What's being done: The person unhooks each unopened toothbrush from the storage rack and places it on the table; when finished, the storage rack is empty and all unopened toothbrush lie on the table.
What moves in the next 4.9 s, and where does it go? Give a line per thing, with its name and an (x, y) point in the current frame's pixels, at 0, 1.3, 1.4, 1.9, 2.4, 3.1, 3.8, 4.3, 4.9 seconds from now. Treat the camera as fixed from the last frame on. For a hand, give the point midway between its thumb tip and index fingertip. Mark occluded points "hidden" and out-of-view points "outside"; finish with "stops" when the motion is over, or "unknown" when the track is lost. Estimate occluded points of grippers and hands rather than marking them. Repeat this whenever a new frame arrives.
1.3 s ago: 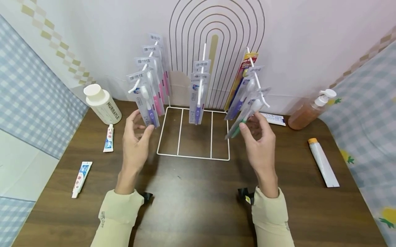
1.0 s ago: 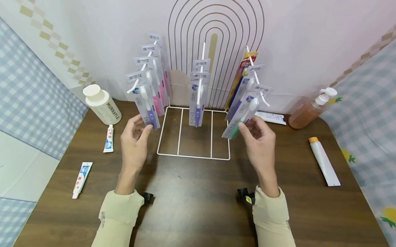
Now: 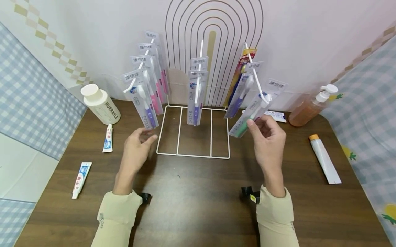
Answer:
green toothbrush in white pack: (256, 110) (242, 141) (242, 143) (242, 146) (241, 146) (248, 149) stops
left hand: (156, 132) (162, 146) stops
right hand: (252, 120) (243, 138) (243, 139) (244, 142) (245, 144) (248, 114) (242, 101) (236, 107) (244, 105)

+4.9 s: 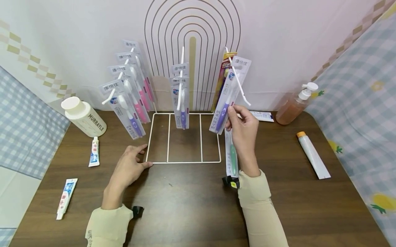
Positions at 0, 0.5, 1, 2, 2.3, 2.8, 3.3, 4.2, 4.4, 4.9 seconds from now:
purple toothbrush in white pack: (229, 95) (240, 124) (250, 147) (248, 152) (248, 152) (253, 157) stops
blue toothbrush in yellow pack: (223, 75) (223, 75) (223, 75) (223, 75) (223, 75) (223, 75) (223, 83) (235, 93) (239, 95) (253, 103)
right hand: (230, 108) (245, 122) (252, 142) (252, 148) (251, 148) (241, 112) (223, 97) (238, 108) (241, 110) (251, 119)

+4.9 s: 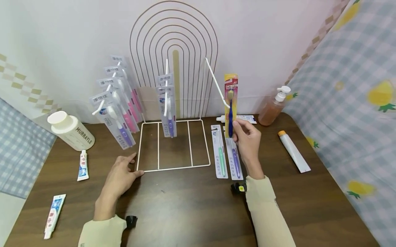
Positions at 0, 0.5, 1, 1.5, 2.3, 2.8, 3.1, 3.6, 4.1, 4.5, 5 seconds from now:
blue toothbrush in yellow pack: (231, 106) (244, 136) (244, 146) (246, 149) stops
purple toothbrush in white pack: (168, 113) (168, 113) (168, 113) (168, 113) (168, 113) (168, 113) (168, 113) (168, 113) (169, 112) (173, 111) (186, 123)
right hand: (234, 121) (248, 141) (248, 149) (250, 153) (250, 154) (251, 153) (247, 144) (197, 122) (173, 118) (177, 116) (191, 126)

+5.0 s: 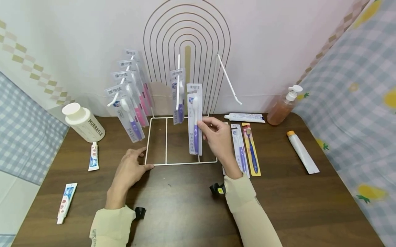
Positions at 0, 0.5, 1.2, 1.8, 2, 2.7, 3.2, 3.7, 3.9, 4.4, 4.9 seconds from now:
purple toothbrush in white pack: (195, 119) (220, 131) (264, 145) (263, 150) (264, 150) (263, 152) stops
right hand: (200, 122) (224, 131) (266, 138) (264, 142) (265, 143) (265, 145) (265, 145) (252, 133) (231, 125) (188, 102) (185, 104)

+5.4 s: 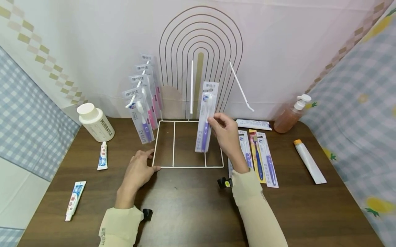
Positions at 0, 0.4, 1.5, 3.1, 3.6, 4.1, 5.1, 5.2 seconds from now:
purple toothbrush in white pack: (207, 117) (227, 138) (282, 158) (278, 161) stops
purple toothbrush in white pack: (140, 117) (140, 117) (140, 117) (140, 117) (140, 117) (140, 116) (169, 128) (173, 134)
left hand: (158, 158) (159, 158) (159, 158) (159, 158) (148, 145) (145, 137) (162, 150) (164, 153)
right hand: (210, 119) (233, 136) (284, 149) unknown

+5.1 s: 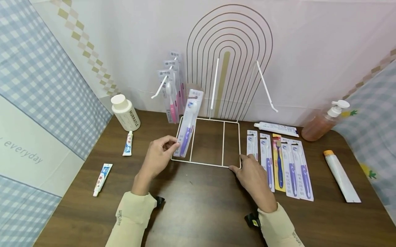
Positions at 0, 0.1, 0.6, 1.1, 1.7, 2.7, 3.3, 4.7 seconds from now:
purple toothbrush in white pack: (189, 123) (192, 130) (181, 143) (165, 146) stops
pink toothbrush in white pack: (170, 97) (170, 97) (170, 97) (170, 97) (170, 97) (170, 97) (170, 98) (160, 140)
left hand: (181, 144) (182, 147) (175, 152) (159, 155) (163, 159) (165, 110) (169, 110) (157, 143)

